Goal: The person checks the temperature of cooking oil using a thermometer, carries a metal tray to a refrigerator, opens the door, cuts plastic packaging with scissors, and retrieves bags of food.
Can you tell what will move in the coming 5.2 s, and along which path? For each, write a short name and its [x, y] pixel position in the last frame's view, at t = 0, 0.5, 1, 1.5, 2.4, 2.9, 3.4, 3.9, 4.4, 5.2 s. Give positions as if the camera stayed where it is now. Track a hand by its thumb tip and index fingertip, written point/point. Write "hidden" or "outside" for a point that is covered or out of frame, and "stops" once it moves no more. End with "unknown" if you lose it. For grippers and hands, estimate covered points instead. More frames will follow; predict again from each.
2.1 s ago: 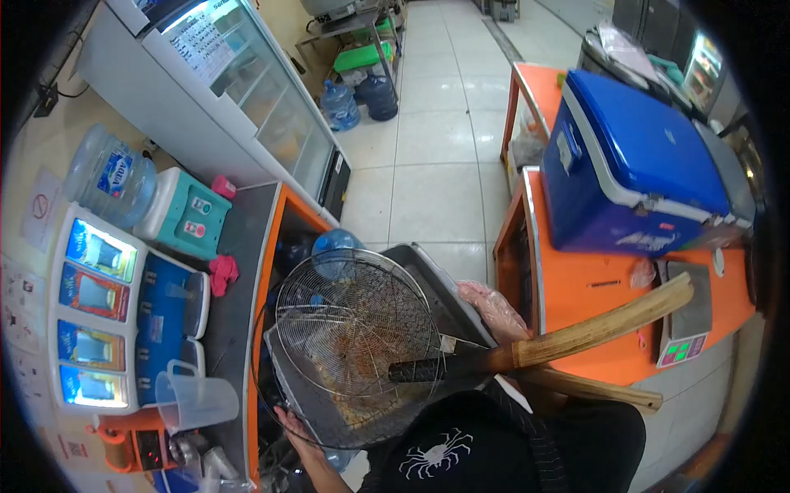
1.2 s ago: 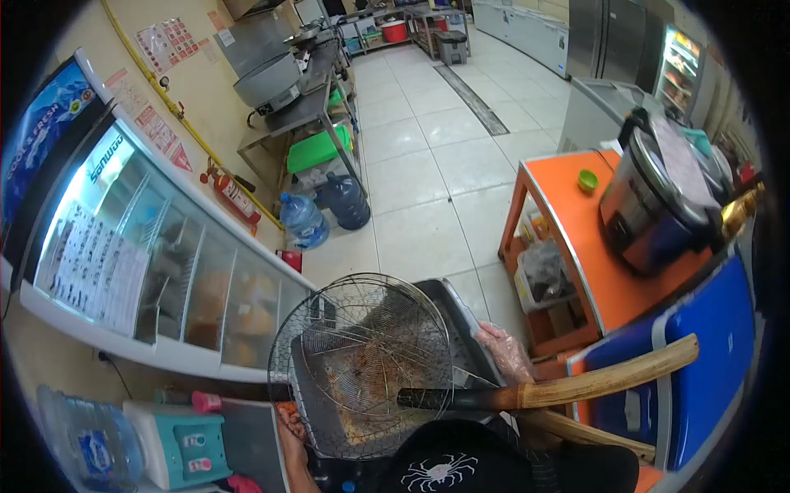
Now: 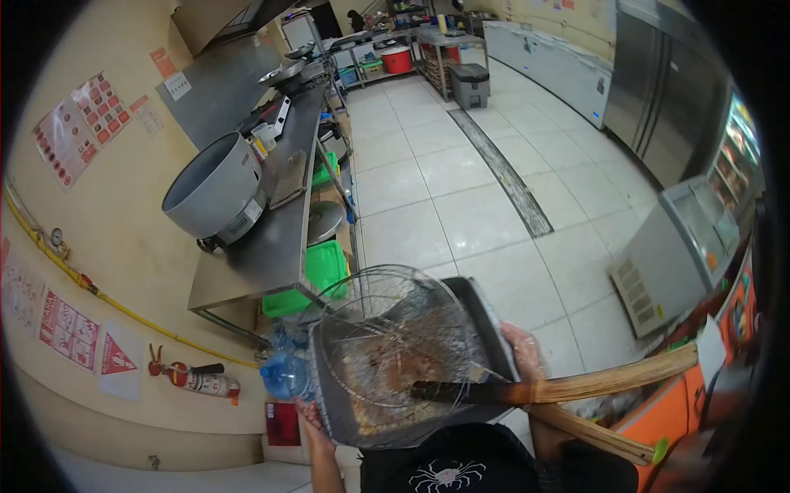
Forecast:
deep metal pan with two wooden-handled wire strainers: [405, 366] [424, 216] [435, 150] [436, 105] [433, 73] [437, 60] [446, 46] [444, 37] stops
left hand: [294, 399]/[305, 390] [338, 190]/[348, 193] [378, 126]/[377, 131] [391, 83]/[395, 88] [404, 56]/[408, 60] [408, 40]/[410, 44] [420, 31]/[421, 34] [422, 21]/[424, 24] [405, 2]/[405, 4] [359, 33]/[363, 35]
right hand: [508, 326]/[495, 327] [497, 163]/[494, 169] [486, 102]/[487, 105] [468, 64]/[473, 66] [453, 43]/[454, 45] [456, 36]/[456, 39] [467, 31]/[466, 32] [465, 30]/[464, 33] [427, 44]/[427, 46] [385, 52]/[389, 54]

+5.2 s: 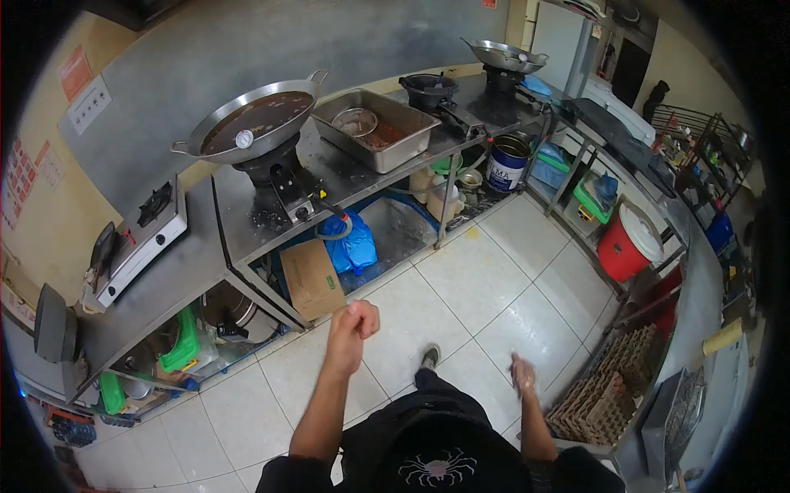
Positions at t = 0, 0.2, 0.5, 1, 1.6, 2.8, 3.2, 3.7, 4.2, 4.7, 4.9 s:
small metal mesh skimmer: [355, 123] [355, 123] [355, 123] [351, 118] [359, 100] [300, 71] [275, 113] [226, 136] [221, 132] [237, 115] [246, 104]
dial probe thermometer: [244, 139] [244, 139] [244, 139] [244, 139] [244, 139] [235, 123] [214, 99] [212, 83] [198, 86] [203, 122] [232, 136]
left hand: [353, 298]/[363, 329] [333, 260]/[337, 277] [304, 336]/[309, 345] [317, 360]/[325, 367] [266, 229]/[265, 239] [236, 119]/[226, 108] [212, 101]/[206, 90] [209, 87]/[205, 75] [200, 87]/[194, 70] [208, 119]/[201, 104] [235, 133]/[224, 118]
right hand: [515, 351]/[512, 367] [488, 251]/[488, 260] [394, 124]/[399, 126] [359, 128]/[362, 133] [385, 124]/[397, 128] [331, 71]/[326, 67] [294, 109]/[287, 109] [249, 115]/[251, 116] [262, 103]/[260, 106] [271, 93]/[271, 96] [280, 86]/[279, 90]

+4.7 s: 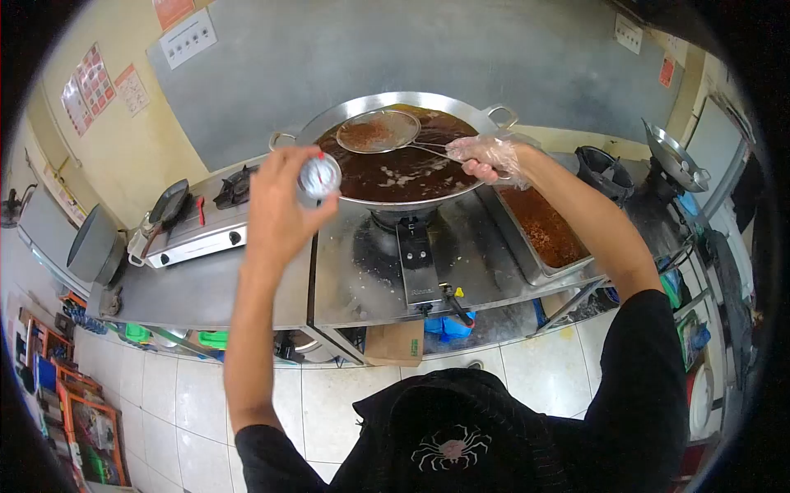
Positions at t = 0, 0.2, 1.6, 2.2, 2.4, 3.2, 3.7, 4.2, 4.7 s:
small metal mesh skimmer: [378, 132] [396, 122] [565, 187] [480, 99] [471, 118] [366, 163] [350, 154] [426, 125] [489, 111]
dial probe thermometer: [318, 176] [368, 209] [373, 177] [357, 91] [355, 98] [335, 86] [297, 94] [327, 214] [392, 206]
left hand: [330, 192]/[319, 152] [377, 220]/[363, 186] [380, 187]/[374, 152] [352, 104]/[349, 74] [343, 113]/[341, 80] [318, 112]/[311, 75] [290, 116]/[290, 71] [339, 222]/[324, 191] [401, 215]/[387, 187]
right hand: [455, 151]/[449, 148] [475, 149]/[468, 147] [587, 275]/[592, 268] [558, 133]/[558, 125] [535, 150]/[526, 141] [411, 183]/[412, 176] [442, 172]/[435, 167] [494, 154]/[492, 147] [567, 170]/[565, 169]

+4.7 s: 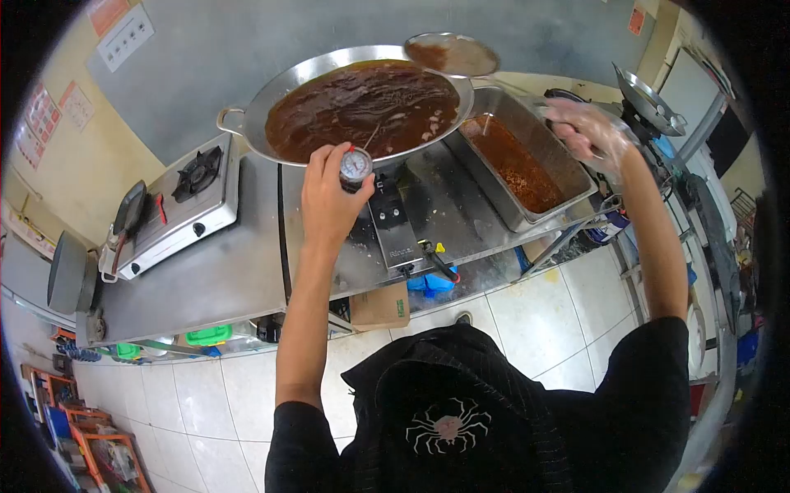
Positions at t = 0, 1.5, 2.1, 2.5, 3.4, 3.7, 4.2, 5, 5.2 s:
small metal mesh skimmer: [452, 55] [501, 146] [501, 146] [501, 146] hidden hidden hidden hidden hidden
dial probe thermometer: [355, 165] [370, 152] stops
black plastic sheet: [697, 222] [697, 222] [697, 222] [697, 222] [697, 222] [742, 272] [744, 259] [743, 226] [743, 226]
left hand: [367, 175]/[347, 145] [409, 275]/[416, 280] [414, 270]/[428, 269] [431, 294]/[442, 299] [727, 308]/[727, 306] [739, 318]/[743, 315] [755, 262]/[754, 261] unknown
right hand: [552, 109]/[548, 109] [556, 356]/[561, 361] [570, 438]/[565, 439] [620, 416]/[614, 418] [609, 412]/[604, 410] [654, 390]/[650, 392] [678, 389]/[675, 388] unknown

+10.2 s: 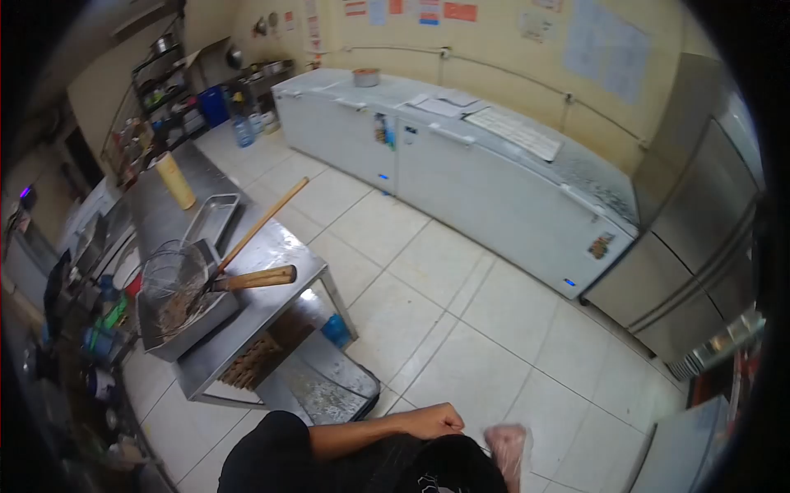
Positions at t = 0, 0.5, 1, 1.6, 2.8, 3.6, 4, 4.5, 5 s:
shallow steel tray: [212, 222] [212, 222] [212, 222] [212, 222] [328, 205] [372, 221] [319, 233] [298, 224] [250, 241]
left hand: [460, 433]/[440, 427] [472, 267]/[457, 272] [407, 177]/[399, 188] [328, 150]/[329, 157] [360, 156]/[355, 171] [400, 174]/[397, 189] [358, 174]/[353, 194] [312, 181]/[312, 201] [263, 205]/[263, 224]
right hand: [483, 430]/[489, 444] [493, 247]/[506, 257] [399, 177]/[410, 178] [318, 146]/[322, 149] [294, 157]/[292, 160] [345, 170]/[340, 175] [303, 183]/[299, 187] [270, 176]/[269, 179] [276, 163]/[283, 164]

